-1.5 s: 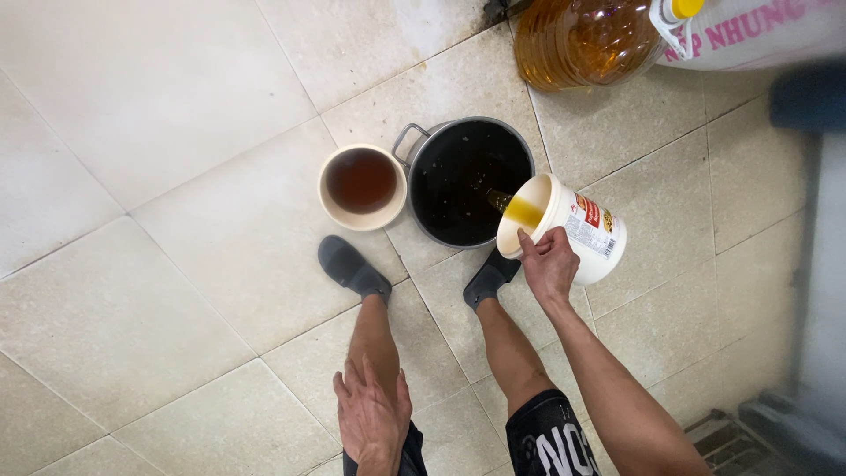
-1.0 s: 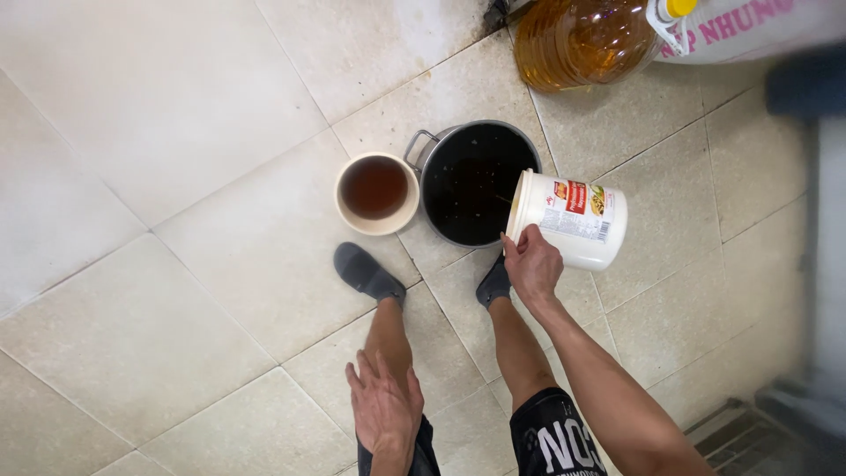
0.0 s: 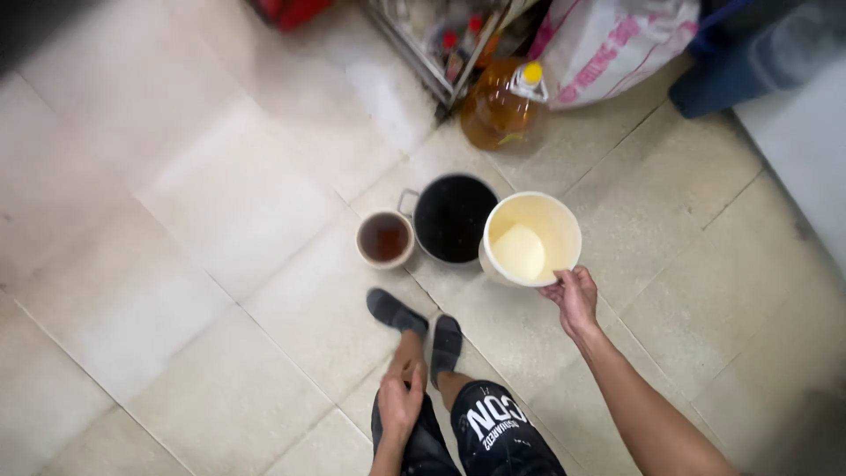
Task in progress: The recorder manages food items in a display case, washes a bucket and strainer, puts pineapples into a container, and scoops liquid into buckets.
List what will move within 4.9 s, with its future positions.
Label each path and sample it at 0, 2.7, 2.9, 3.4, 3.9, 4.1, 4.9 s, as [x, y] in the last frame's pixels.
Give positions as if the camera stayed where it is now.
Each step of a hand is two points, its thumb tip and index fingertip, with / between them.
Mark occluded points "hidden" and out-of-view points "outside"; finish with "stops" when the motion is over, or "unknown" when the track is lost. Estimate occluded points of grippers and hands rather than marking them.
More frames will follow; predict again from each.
cream plastic bucket with red label: [530, 241] hidden hidden outside outside outside outside

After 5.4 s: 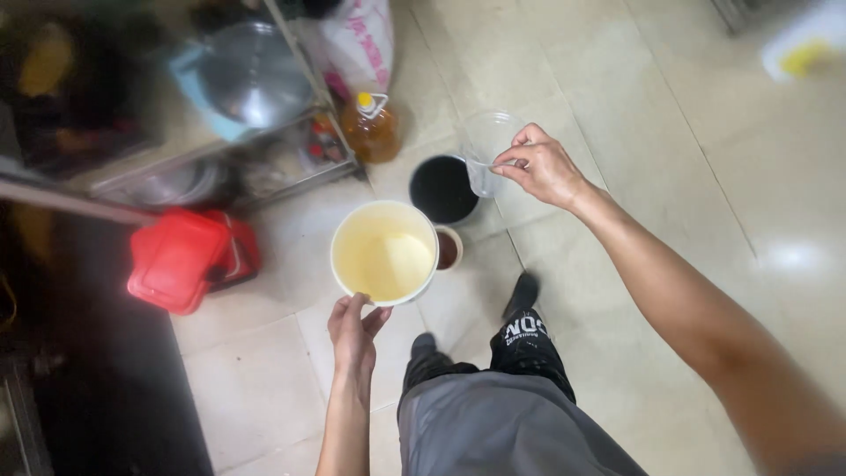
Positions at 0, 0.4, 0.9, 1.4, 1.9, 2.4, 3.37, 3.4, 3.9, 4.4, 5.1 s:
cream plastic bucket with red label: [385, 254] [449, 206] [520, 232] [498, 236] [490, 237] stops
clear plastic cup: [490, 151] [467, 99] [467, 150] [451, 183] [454, 181] [454, 185] [449, 195] [449, 196] [450, 192] [457, 191] [472, 207]
left hand: [361, 295]/[363, 297] [467, 249]/[467, 254] [552, 251]/[553, 250] [513, 251]/[513, 252] [501, 252]/[500, 253] stops
right hand: [498, 173]/[498, 165] [480, 109]/[474, 105] [472, 144]/[468, 140] [458, 193]/[446, 188] [460, 194]/[446, 191] [460, 194]/[447, 194] [459, 194]/[448, 191] [459, 193]/[448, 190] [462, 181]/[452, 178] [464, 178]/[460, 178] [476, 192]/[471, 196]

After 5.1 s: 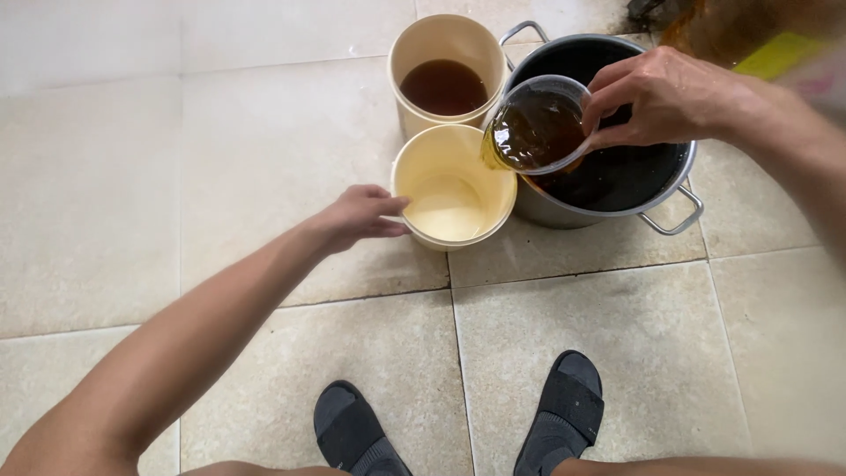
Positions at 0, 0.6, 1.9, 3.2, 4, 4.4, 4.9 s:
clear plastic cup: [546, 130] [535, 138] [499, 160] [594, 116] [576, 103] [591, 97] [603, 85]
left hand: [405, 199]/[399, 209] [402, 189]/[399, 200] [401, 183]/[395, 178] stops
right hand: [592, 145]/[584, 129] [561, 165]/[568, 139] [510, 142]/[533, 134] [578, 135]/[588, 107] [580, 135]/[595, 116] [605, 128]/[619, 117] [625, 115]/[637, 103]

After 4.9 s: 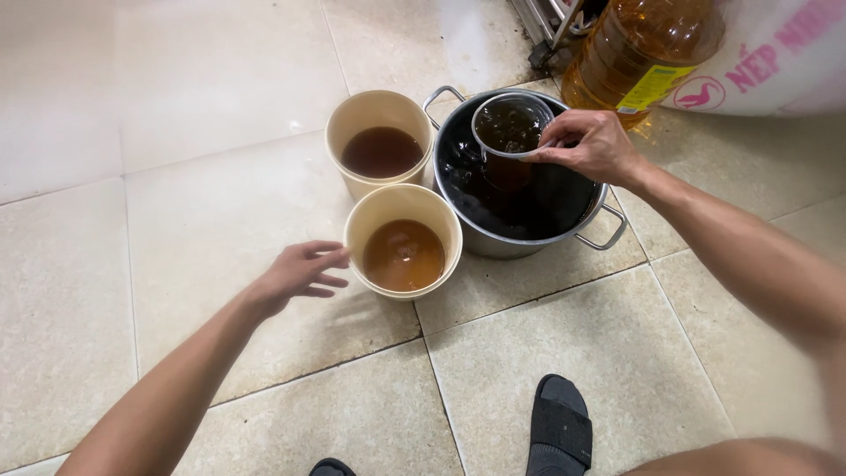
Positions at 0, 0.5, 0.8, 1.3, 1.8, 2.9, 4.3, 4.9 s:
clear plastic cup: [512, 135] [472, 123] [465, 125] [474, 115] [481, 117] [467, 118] [511, 163] [506, 162]
right hand: [536, 157]/[543, 145] [502, 122]/[509, 109] [480, 117]/[488, 96] [471, 115]/[485, 87] [453, 127]/[465, 98] [483, 106]/[501, 77] [519, 182]/[520, 161] [535, 186]/[538, 175]

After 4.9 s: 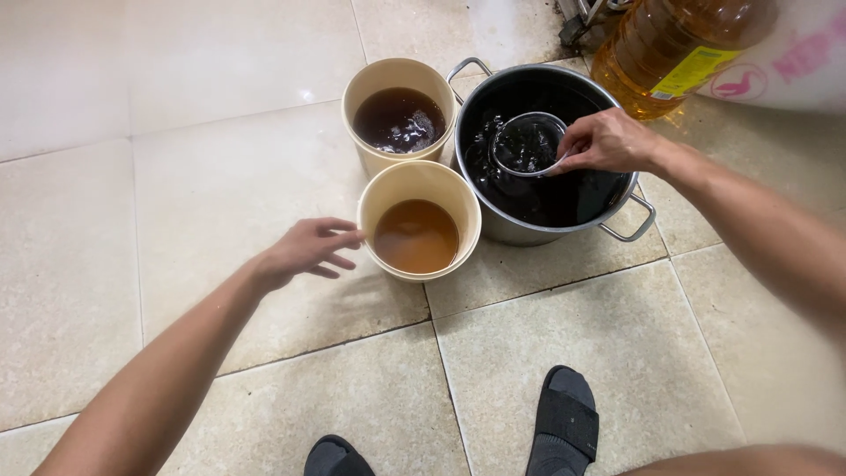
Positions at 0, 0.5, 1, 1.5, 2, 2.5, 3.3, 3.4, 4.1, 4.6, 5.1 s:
clear plastic cup: [531, 145] [533, 145] [506, 170] [501, 172] [500, 173] [489, 184] [544, 135] [556, 139] [538, 170] [547, 178] [532, 168]
left hand: [360, 232]/[356, 229] [365, 233]/[361, 232] [369, 235]/[365, 233] [374, 234]/[368, 232] [374, 234]/[369, 233] [373, 233]/[367, 231] [360, 237]/[352, 238] [358, 240]/[352, 241] [350, 243]/[346, 237] [351, 244]/[351, 246] [351, 246]/[351, 249]
right hand: [560, 173]/[563, 160] [572, 168]/[570, 158] [550, 180]/[545, 164] [535, 186]/[527, 167] [512, 195]/[537, 165] [507, 198]/[512, 173] [554, 157]/[561, 134] [557, 160]/[562, 138] [541, 188]/[539, 167] [539, 194]/[536, 171] [549, 192]/[552, 176]

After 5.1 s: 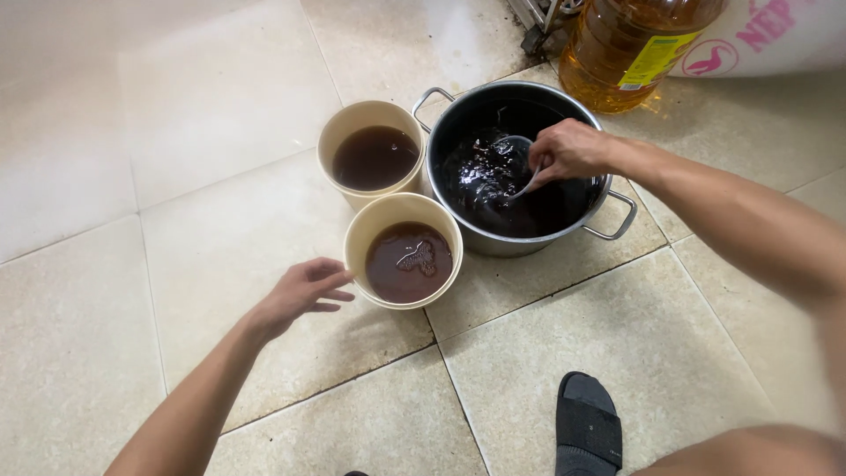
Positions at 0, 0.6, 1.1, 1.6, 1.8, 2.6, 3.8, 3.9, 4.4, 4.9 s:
clear plastic cup: [514, 169] [519, 154] [510, 157] [476, 180] [470, 186] [472, 198] [430, 198] [461, 173] [536, 152] [532, 170]
right hand: [534, 189]/[536, 173] [555, 172]/[556, 162] [553, 170]/[554, 159] [527, 177]/[517, 166] [518, 187]/[508, 174] [483, 214]/[494, 186] [460, 205]/[463, 185] [484, 201]/[484, 176] [544, 177]/[552, 153] [531, 186]/[533, 165]

